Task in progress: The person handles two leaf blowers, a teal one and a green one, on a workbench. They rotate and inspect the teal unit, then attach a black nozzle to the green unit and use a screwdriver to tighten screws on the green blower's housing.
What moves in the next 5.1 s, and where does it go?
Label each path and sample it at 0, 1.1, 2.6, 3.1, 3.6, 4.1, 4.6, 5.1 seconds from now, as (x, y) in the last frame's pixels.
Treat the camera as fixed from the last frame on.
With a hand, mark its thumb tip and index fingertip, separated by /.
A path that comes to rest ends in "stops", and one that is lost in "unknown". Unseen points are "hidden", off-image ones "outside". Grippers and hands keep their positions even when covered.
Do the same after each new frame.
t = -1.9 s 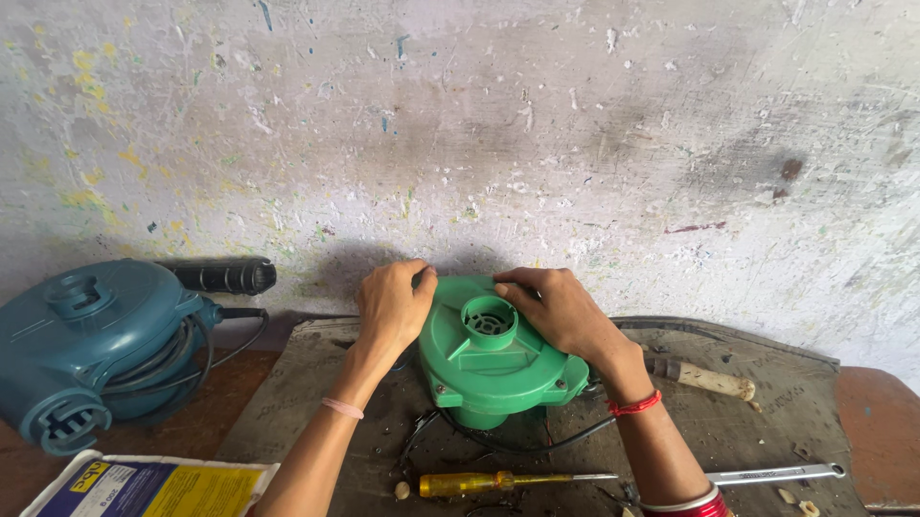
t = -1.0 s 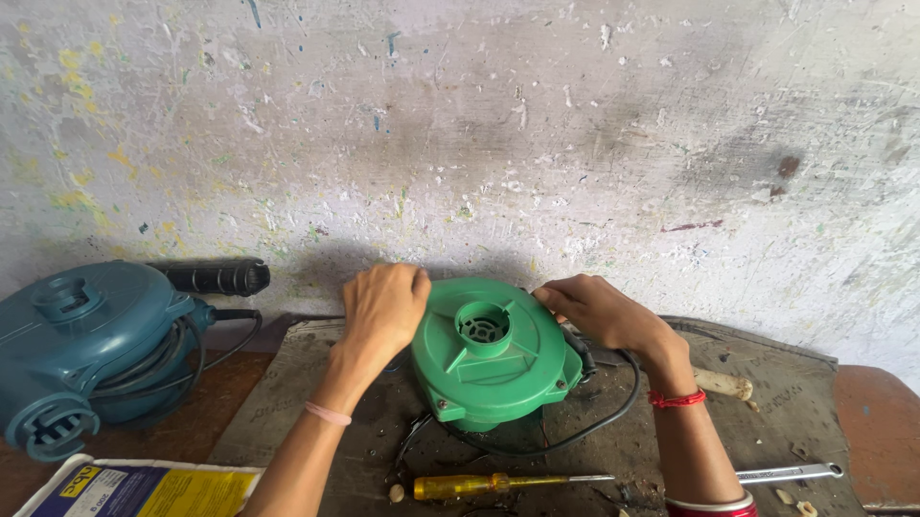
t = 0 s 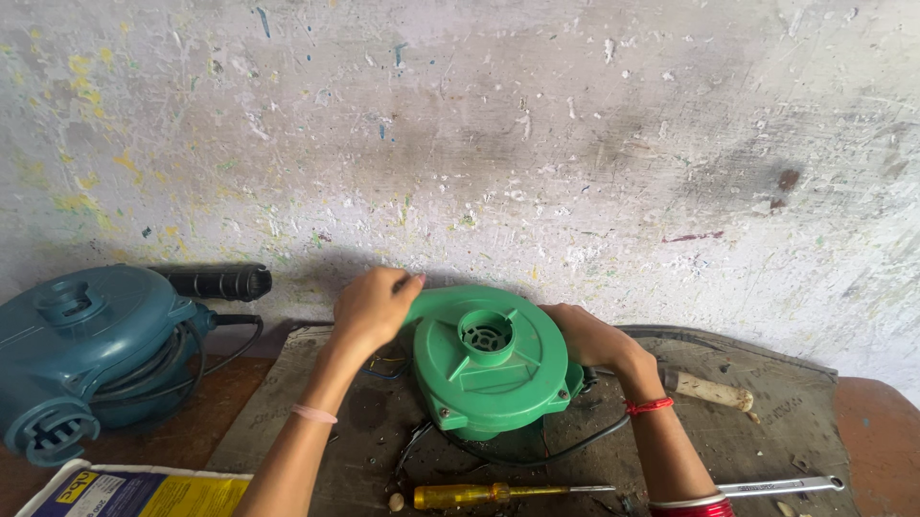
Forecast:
green leaf blower: (492, 358) (486, 360) (502, 369) stops
black power cord: (594, 432) (594, 432) (594, 432) (594, 432) (611, 391) (480, 297) (583, 335) (589, 338)
left hand: (424, 278)/(411, 299) (419, 278)/(392, 318) (456, 313)/(470, 297) (435, 330)/(449, 325) (435, 298)/(444, 304) (447, 284)/(460, 264) (448, 343)/(453, 319) (423, 293)/(428, 308)
right hand: (538, 339)/(524, 316) (531, 331)/(533, 322) (567, 311)/(567, 293) (567, 314)/(563, 296) (561, 295)/(556, 283) (500, 314)/(500, 299) (556, 298)/(563, 310) (585, 336)/(585, 333)

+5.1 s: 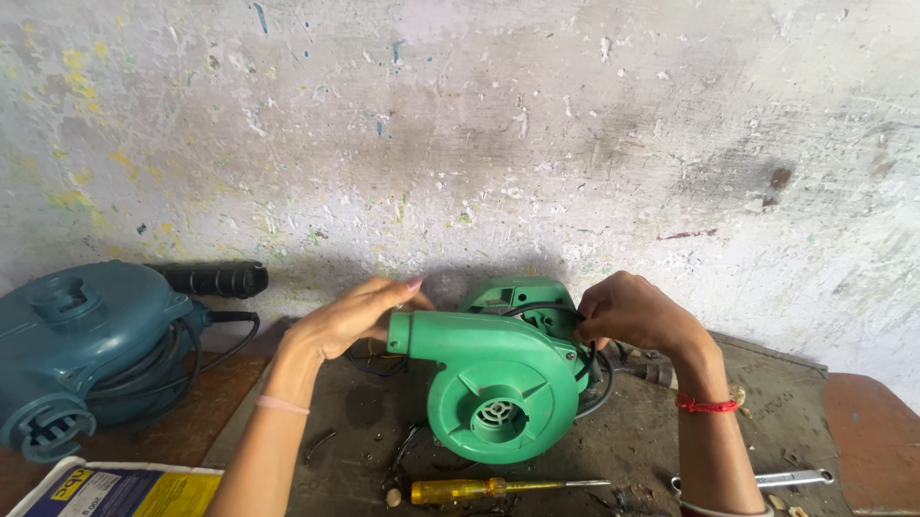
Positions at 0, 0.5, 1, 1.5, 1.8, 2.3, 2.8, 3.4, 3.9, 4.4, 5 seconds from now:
green leaf blower: (499, 368) (498, 370) (500, 368) (500, 366) (502, 365) (508, 367) (501, 376) (500, 376) (503, 376) (507, 378) (514, 384)
black power cord: (585, 333) (576, 333) (579, 344) (549, 314) (552, 318) (535, 305) (528, 265) (478, 280) (480, 305) (492, 302) (525, 264)
left hand: (421, 291)/(426, 306) (420, 379)/(434, 362) (423, 366)/(440, 349) (441, 323)/(447, 319) (437, 315)/(440, 316) (455, 303)/(462, 289) (442, 323)/(449, 288) (436, 356)/(453, 349) (450, 330)/(447, 343) (472, 306)/(473, 322) (488, 321)/(482, 305)
right hand: (581, 333)/(581, 330) (565, 315)/(570, 307) (554, 310)/(560, 298) (576, 344)/(578, 330) (585, 351)/(577, 336) (554, 287)/(544, 281) (560, 265)/(564, 267) (583, 272)/(581, 259) (558, 281)/(558, 278) (520, 318)/(519, 301) (540, 269)/(560, 264)

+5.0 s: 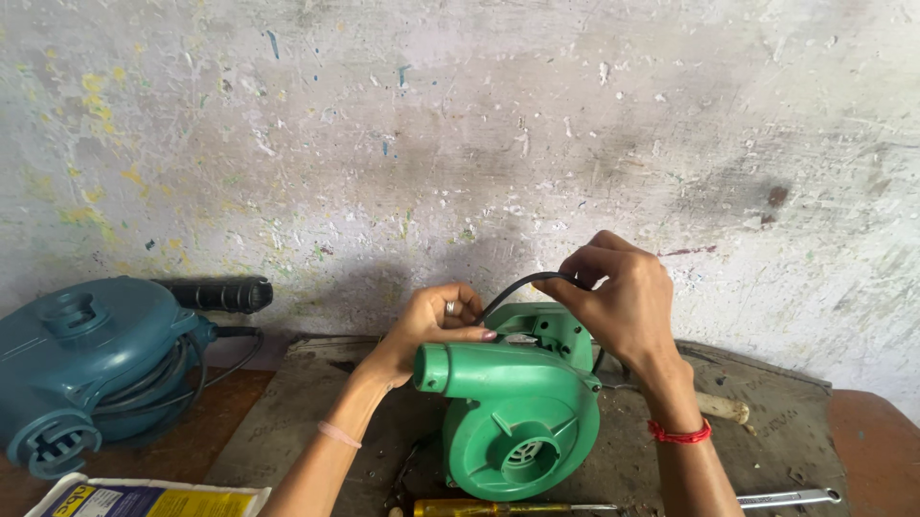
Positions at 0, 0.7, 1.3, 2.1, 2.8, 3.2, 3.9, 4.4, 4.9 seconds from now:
green leaf blower: (516, 399) (506, 399) (506, 401) (473, 402) (436, 389) (441, 391) (440, 390) (436, 391) (431, 390)
black power cord: (525, 280) (587, 369) (587, 369) (586, 394) (579, 398) (581, 402) (581, 403) (577, 393) (589, 394)
left hand: (489, 336)/(483, 320) (450, 331)/(442, 305) (450, 395)/(449, 361) (407, 437)/(438, 383) (358, 427)/(395, 385) (365, 425)/(386, 387) (362, 423)/(385, 388) (358, 423)/(380, 383) (356, 430)/(375, 391)
right hand: (541, 284)/(560, 279) (582, 302)/(571, 296) (542, 349)/(534, 327) (597, 395)/(569, 350) (558, 352)/(527, 319) (560, 353)/(528, 341) (529, 350)/(513, 328) (530, 323)/(524, 329) (596, 284)/(597, 272)

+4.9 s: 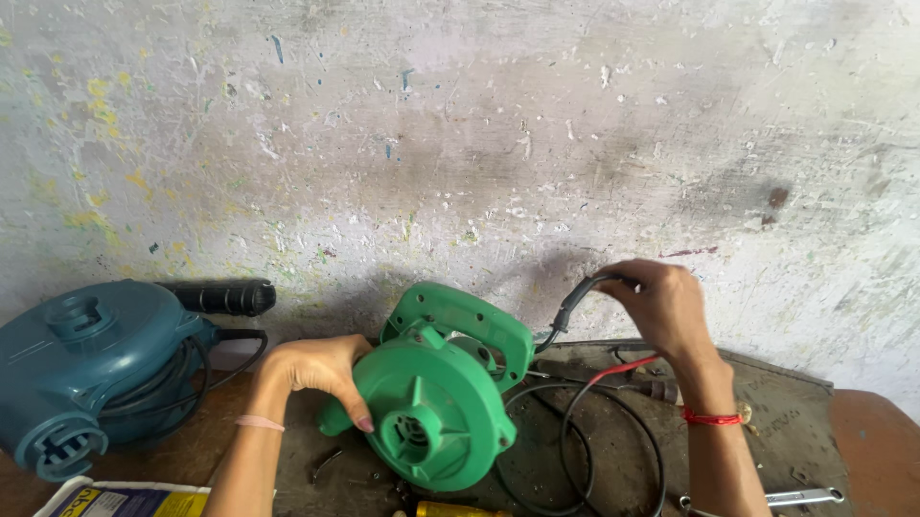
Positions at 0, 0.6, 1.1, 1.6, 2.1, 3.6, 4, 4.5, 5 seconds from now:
green leaf blower: (434, 391) (430, 393) (431, 394) (438, 390) (470, 366) (492, 398) (493, 371) (481, 363) (471, 375)
black power cord: (592, 395) (589, 395) (612, 403) stops
green-handled screwdriver: hidden hidden hidden hidden hidden (596, 242) (565, 248) (575, 251) (582, 250)
left hand: (359, 431)/(378, 392) (353, 435)/(376, 392) (354, 432)/(373, 395) (363, 426)/(377, 387) (434, 357)/(424, 356) (488, 318)/(477, 316) (450, 294)/(443, 297) (435, 286)/(443, 298) (423, 308)/(452, 331)
right hand: (599, 285)/(600, 273) (627, 291)/(608, 284) (524, 370)/(517, 334) (504, 360)/(506, 344) (573, 365)/(559, 362) (609, 246)/(591, 260) (579, 248)/(557, 256) (581, 247)/(565, 250) (587, 243)/(575, 251)

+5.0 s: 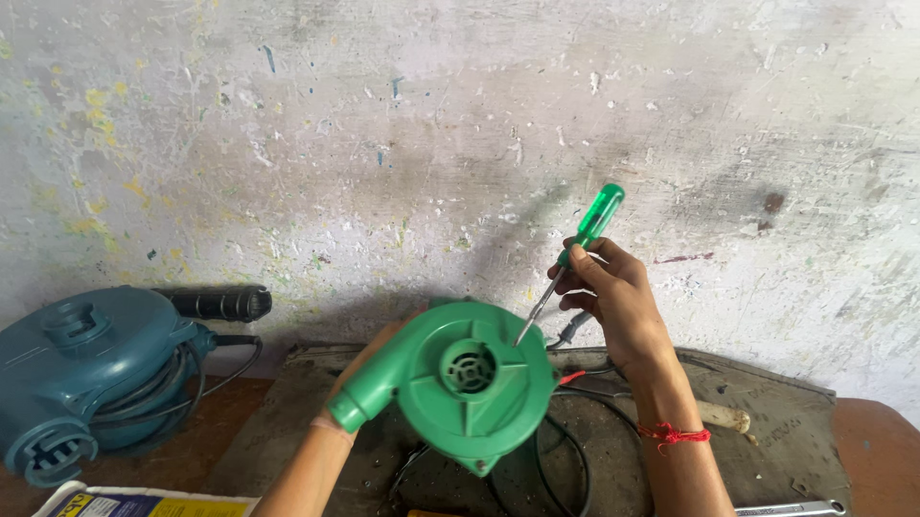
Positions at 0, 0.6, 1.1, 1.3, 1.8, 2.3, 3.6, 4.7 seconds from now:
green-handled screwdriver: (572, 256) (595, 262) (589, 261) (586, 259) (572, 259) (559, 264) (574, 264) (571, 263)
left hand: (415, 314)/(445, 336) (395, 339)/(417, 330) (376, 341)/(403, 342) (380, 340)/(396, 348) (444, 290)/(450, 270) (512, 311)/(525, 294) (509, 344)/(548, 301) (514, 342)/(546, 301)
right hand: (577, 249)/(565, 256) (596, 244)/(591, 247) (590, 243)/(596, 226) (588, 241)/(594, 222) (568, 243)/(576, 218) (550, 260)/(552, 241) (573, 257)/(576, 230) (568, 259)/(573, 232)

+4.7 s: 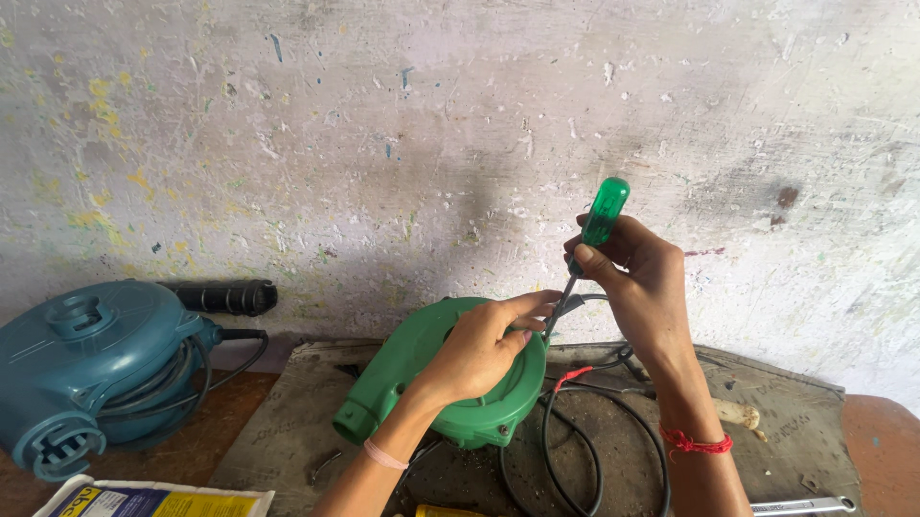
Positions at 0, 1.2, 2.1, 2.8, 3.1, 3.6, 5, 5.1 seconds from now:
green-handled screwdriver: (582, 257) (575, 260) (585, 264) (573, 272) (560, 281) (533, 265) (592, 259) (582, 261)
left hand: (524, 337)/(556, 295) (525, 336)/(555, 295) (531, 340)/(564, 294) (544, 362)/(557, 303) (558, 338)/(556, 317) (541, 311)/(530, 323) (567, 310)/(572, 308) (563, 310)/(566, 309)
right hand: (579, 252)/(584, 225) (572, 257)/(573, 233) (584, 236)/(610, 184) (586, 196)/(577, 249) (565, 214)/(556, 247) (505, 232)/(518, 199) (598, 203)/(602, 175) (576, 210)/(595, 182)

